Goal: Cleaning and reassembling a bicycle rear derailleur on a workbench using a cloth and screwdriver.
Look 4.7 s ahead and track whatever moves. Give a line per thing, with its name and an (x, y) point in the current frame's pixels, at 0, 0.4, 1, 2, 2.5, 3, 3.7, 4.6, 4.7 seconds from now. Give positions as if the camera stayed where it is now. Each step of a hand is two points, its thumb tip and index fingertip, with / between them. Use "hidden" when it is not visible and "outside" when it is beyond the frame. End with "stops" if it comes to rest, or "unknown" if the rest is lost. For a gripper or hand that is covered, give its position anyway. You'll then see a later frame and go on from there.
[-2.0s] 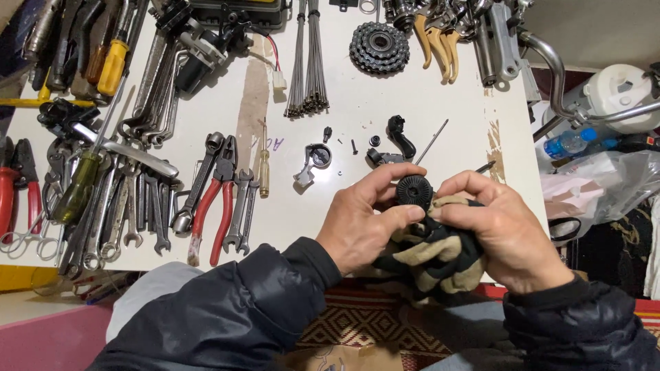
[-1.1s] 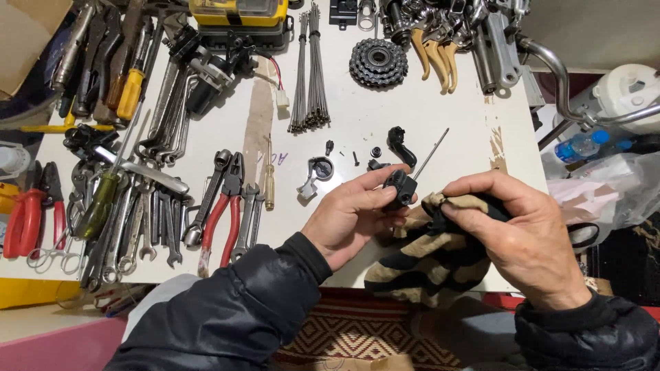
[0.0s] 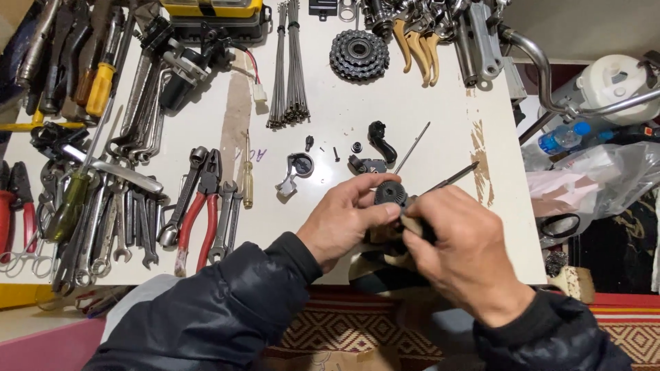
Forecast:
black plastic shifter body with ribbed disc: (391, 196) (380, 183) (387, 186) (376, 173) (334, 205) (315, 221) (309, 216) (313, 194) (313, 194)
black and tan striped cloth: (397, 258) (419, 248) (398, 219) stops
left hand: (396, 210)/(399, 182) (369, 180)/(385, 163) (382, 189)/(393, 169) (294, 169)/(294, 152) (282, 188)/(270, 176) (292, 182)/(277, 172) (290, 180)/(278, 172) (298, 192)/(303, 185) (296, 194)/(300, 184)
right hand: (410, 225)/(419, 228) (451, 199)/(446, 188) (397, 218)/(394, 170) (388, 179)/(386, 157) (331, 229)/(332, 198) (312, 234)/(317, 218) (314, 228)/(320, 205) (323, 193)/(322, 191) (321, 193)/(321, 191)

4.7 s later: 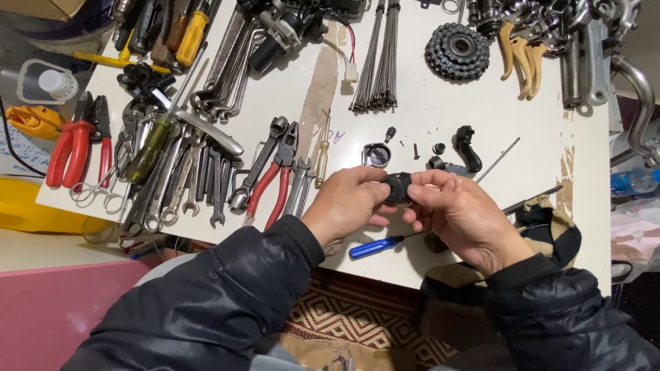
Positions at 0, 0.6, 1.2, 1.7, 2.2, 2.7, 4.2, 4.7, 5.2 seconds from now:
black plastic shifter body with ribbed disc: (397, 189) (376, 187) (377, 208) (374, 206) (377, 199) (384, 199) (403, 200) (403, 198) (402, 195)
left hand: (386, 186)/(381, 175) (370, 181)/(372, 166) (368, 208)/(376, 188) (361, 215)/(372, 187) (370, 210)/(377, 182) (379, 206)/(387, 179) (399, 195)/(399, 178) stops
right hand: (408, 189)/(404, 186) (420, 184)/(419, 177) (402, 176)/(399, 175) (398, 174)/(403, 174) (380, 202)/(388, 203) (394, 202)/(390, 203) (405, 201)/(409, 192) (401, 199)/(408, 189) (405, 204)/(414, 179)

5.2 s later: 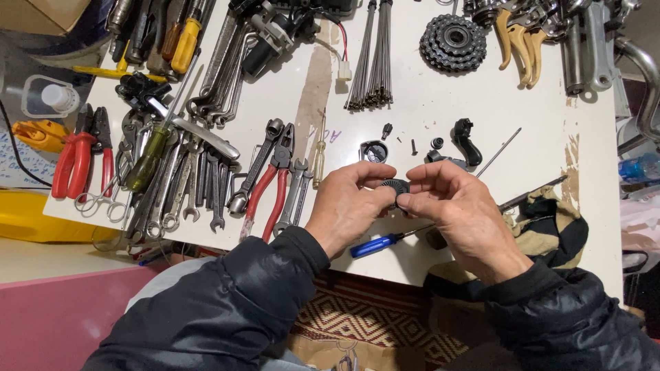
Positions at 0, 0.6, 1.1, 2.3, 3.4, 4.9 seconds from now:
black plastic shifter body with ribbed disc: (396, 193) (398, 193) (400, 194) (412, 175) (440, 166) (432, 166)
silver shifter lever with round cap: (373, 154) (373, 154) (373, 154) (373, 154) (381, 153) (403, 166)
tiny metal nut: hidden (395, 192) hidden (405, 170) (433, 165) (428, 159)
left hand: (392, 193)/(389, 172) (385, 178)/(394, 169) (389, 189)/(393, 168) (359, 166)/(347, 150) (385, 166)/(376, 150) (401, 168)/(397, 142)
right hand: (398, 202)/(407, 176) (403, 205)/(403, 182) (410, 198)/(397, 180) (439, 172)/(419, 169) (465, 170)/(455, 169) (455, 173)/(453, 169)

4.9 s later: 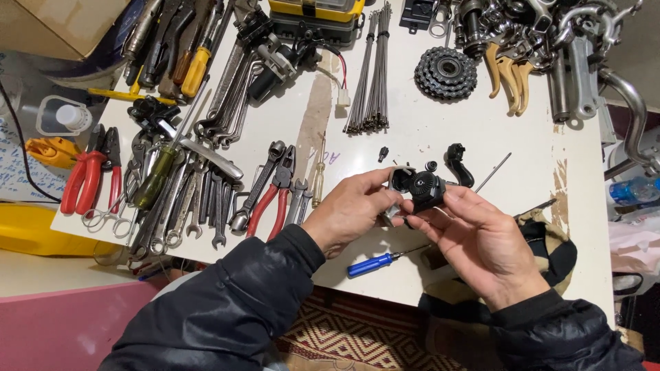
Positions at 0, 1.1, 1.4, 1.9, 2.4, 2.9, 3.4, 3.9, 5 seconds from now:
black plastic shifter body with ribbed disc: (425, 191) (424, 194) (425, 195) (426, 195) (423, 198) (422, 201) (421, 199) (429, 195) (443, 189)
silver shifter lever with round cap: (398, 189) (412, 183) (414, 184) (415, 184) (414, 186) (411, 189) (405, 193) (396, 191) (403, 195)
tiny metal nut: (421, 183) hidden hidden hidden hidden hidden hidden (423, 187) (440, 180)
left hand: (396, 192)/(393, 166) (402, 207)/(405, 168) (406, 210)/(406, 171) (408, 208)/(407, 172) (405, 206)/(406, 174) (407, 214)/(402, 169) (406, 219)/(404, 176) (387, 207)/(396, 168) (389, 210)/(414, 172)
right hand: (446, 197)/(444, 194) (443, 200)/(434, 194) (442, 201)/(437, 197) (440, 200)/(435, 198) (438, 204)/(435, 201) (436, 203)/(433, 204) (434, 205)/(428, 206) (446, 200)/(440, 200) (467, 195)/(453, 194)

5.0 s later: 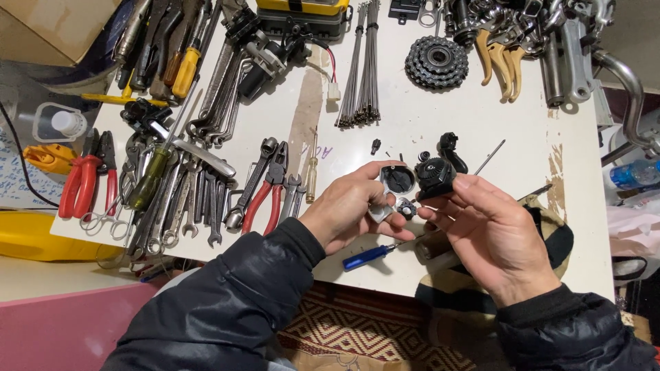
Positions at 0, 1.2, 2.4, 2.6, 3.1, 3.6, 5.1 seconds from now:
silver shifter lever with round cap: (393, 185) (402, 188) (405, 176) (407, 175) (407, 172) (397, 170) (401, 168)
left hand: (380, 202)/(405, 163) (390, 201)/(403, 167) (405, 203)/(404, 167) (406, 206)/(408, 166) (408, 204)/(403, 160) (393, 187)/(401, 169) (405, 200)/(396, 158)
right hand: (459, 183)/(445, 183) (461, 186)/(455, 183) (454, 190)/(447, 182) (454, 190)/(447, 181) (452, 190)/(445, 181) (470, 187)/(444, 173) (474, 185)/(446, 176)

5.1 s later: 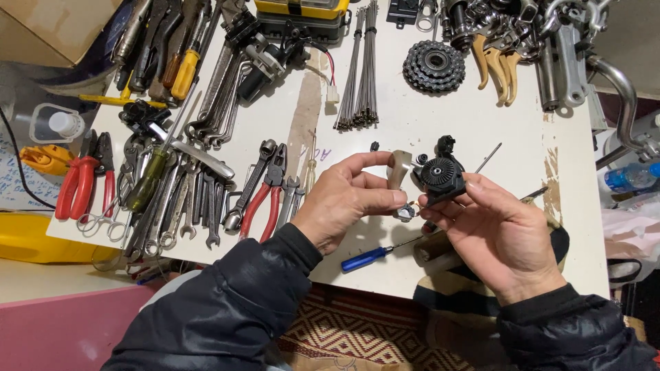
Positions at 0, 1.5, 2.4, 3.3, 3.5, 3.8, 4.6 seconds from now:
black plastic shifter body with ribbed disc: (442, 178) (446, 177) (431, 184) stops
silver shifter lever with round cap: (399, 169) (386, 164) (401, 172) (400, 169) (401, 168) (403, 166) (412, 167)
left hand: (402, 201)/(394, 159) (383, 189)/(378, 149) (401, 195)/(406, 168) (396, 198)/(397, 165) (398, 197)/(396, 161) (399, 195)/(396, 160) (408, 200)/(401, 159)
right hand: (470, 187)/(443, 178) (476, 187)/(448, 177) (454, 187)/(439, 185) (451, 191)/(439, 185) stops

